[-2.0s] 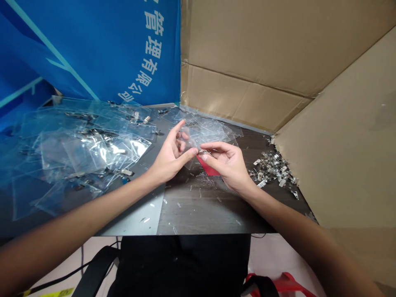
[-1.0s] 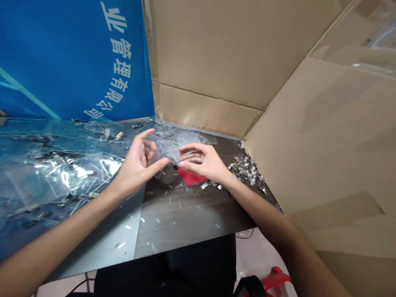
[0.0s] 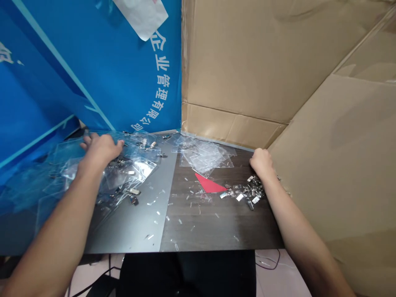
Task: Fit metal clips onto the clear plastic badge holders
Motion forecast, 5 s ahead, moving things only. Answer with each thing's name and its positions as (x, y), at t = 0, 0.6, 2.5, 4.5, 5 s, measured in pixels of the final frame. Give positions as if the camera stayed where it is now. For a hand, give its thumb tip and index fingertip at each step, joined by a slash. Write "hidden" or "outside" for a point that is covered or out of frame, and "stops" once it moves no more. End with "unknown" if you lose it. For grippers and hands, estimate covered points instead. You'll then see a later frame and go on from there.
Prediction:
left hand: (129, 139)/(112, 144) (191, 173)/(197, 166) (190, 172)/(190, 171) (190, 176)/(189, 160) (186, 175)/(181, 166)

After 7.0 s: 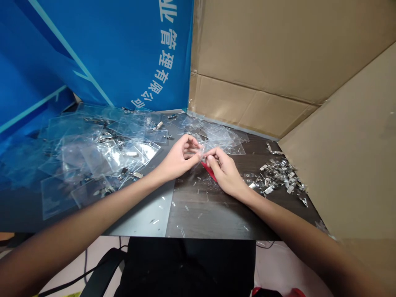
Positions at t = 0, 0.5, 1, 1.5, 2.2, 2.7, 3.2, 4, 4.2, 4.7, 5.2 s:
clear plastic badge holder: (198, 153) (196, 156) (196, 153) (195, 148) (197, 145) (114, 98) hidden hidden hidden hidden hidden
metal clip: (205, 158) (204, 158) (205, 161) (207, 158) (207, 157) (135, 101) hidden hidden hidden hidden hidden
left hand: (204, 157)/(196, 147) (204, 156)/(196, 145) (204, 157)/(198, 140) (203, 154)/(196, 136) (205, 157)/(197, 137) (142, 110)/(112, 86) (119, 117)/(85, 103) (193, 154)/(185, 151) (191, 155)/(188, 147) (192, 155)/(191, 140) (192, 155)/(193, 143)
right hand: (208, 155)/(206, 160) (201, 156)/(205, 161) (202, 160)/(202, 160) (201, 163)/(199, 156) (204, 157)/(202, 158) unknown

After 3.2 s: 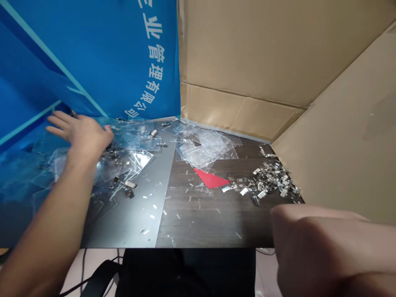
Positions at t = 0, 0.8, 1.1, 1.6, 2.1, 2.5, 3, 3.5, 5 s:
clear plastic badge holder: hidden hidden hidden hidden (183, 153) (175, 151) (183, 155) (188, 162) (193, 161)
left hand: (113, 128)/(80, 116) (187, 161)/(179, 158) (185, 161)/(182, 153) (186, 162)/(185, 147) (186, 162)/(186, 149) (175, 147)/(175, 141) (182, 149)/(173, 148) (185, 157)/(179, 153) (195, 166)/(194, 155)

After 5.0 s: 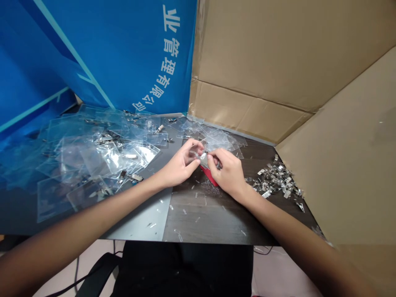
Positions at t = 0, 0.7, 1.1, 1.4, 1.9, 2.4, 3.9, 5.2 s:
metal clip: (207, 154) (213, 152) (215, 150) (216, 151) (211, 153) (209, 149) hidden hidden
left hand: (203, 162)/(203, 151) (198, 156)/(208, 150) (200, 154)/(207, 149) (198, 155)/(204, 150) (196, 155)/(206, 151) (194, 145)/(203, 144) (205, 164)/(209, 163) (202, 149)/(209, 152)
right hand: (210, 156)/(209, 163) (212, 153)/(210, 153) (215, 151)/(214, 151) (214, 151)/(214, 149) (212, 155)/(209, 157) (208, 154)/(207, 150) (215, 145)/(210, 147) (262, 148)/(260, 146)

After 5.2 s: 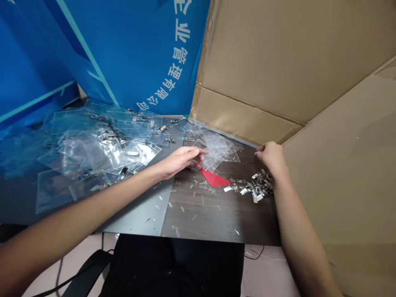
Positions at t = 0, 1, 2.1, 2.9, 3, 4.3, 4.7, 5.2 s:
metal clip: (257, 151) (207, 153) (207, 157) (205, 158) (205, 158) (209, 154) (211, 153) (209, 157)
left hand: (202, 151)/(209, 154) (201, 150)/(207, 146) (202, 153)/(209, 152) (201, 151)/(206, 147) (202, 151)/(207, 148) (202, 149)/(205, 148) (203, 150)/(207, 149) (208, 163)/(206, 154)
right hand: (257, 153)/(256, 152) (209, 158)/(207, 167) (207, 160)/(205, 167) (206, 161)/(205, 170) (206, 162)/(205, 169) (211, 157)/(211, 156) (213, 156)/(214, 155) (210, 160)/(211, 163)

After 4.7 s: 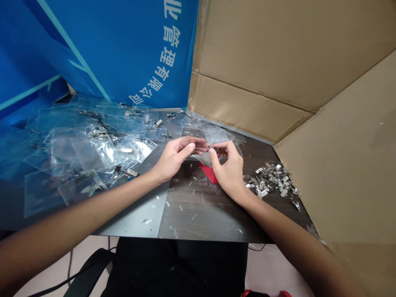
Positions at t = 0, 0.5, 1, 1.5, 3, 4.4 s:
clear plastic badge holder: (200, 154) (195, 151) (191, 153) (155, 113) (127, 147) (127, 147)
metal clip: (210, 148) (208, 152) (206, 153) (174, 121) hidden hidden
clear plastic badge holder: hidden hidden hidden (201, 152) (214, 150) (205, 155)
left hand: (200, 144)/(206, 143) (207, 158)/(204, 149) (206, 158)/(203, 152) (172, 118)/(168, 116) (196, 154)/(206, 150) (200, 154)/(200, 150)
right hand: (212, 150)/(214, 149) (209, 155)/(210, 158) (206, 157)/(207, 162) (202, 159)/(203, 149) (225, 153)/(224, 148) (223, 141)/(213, 144)

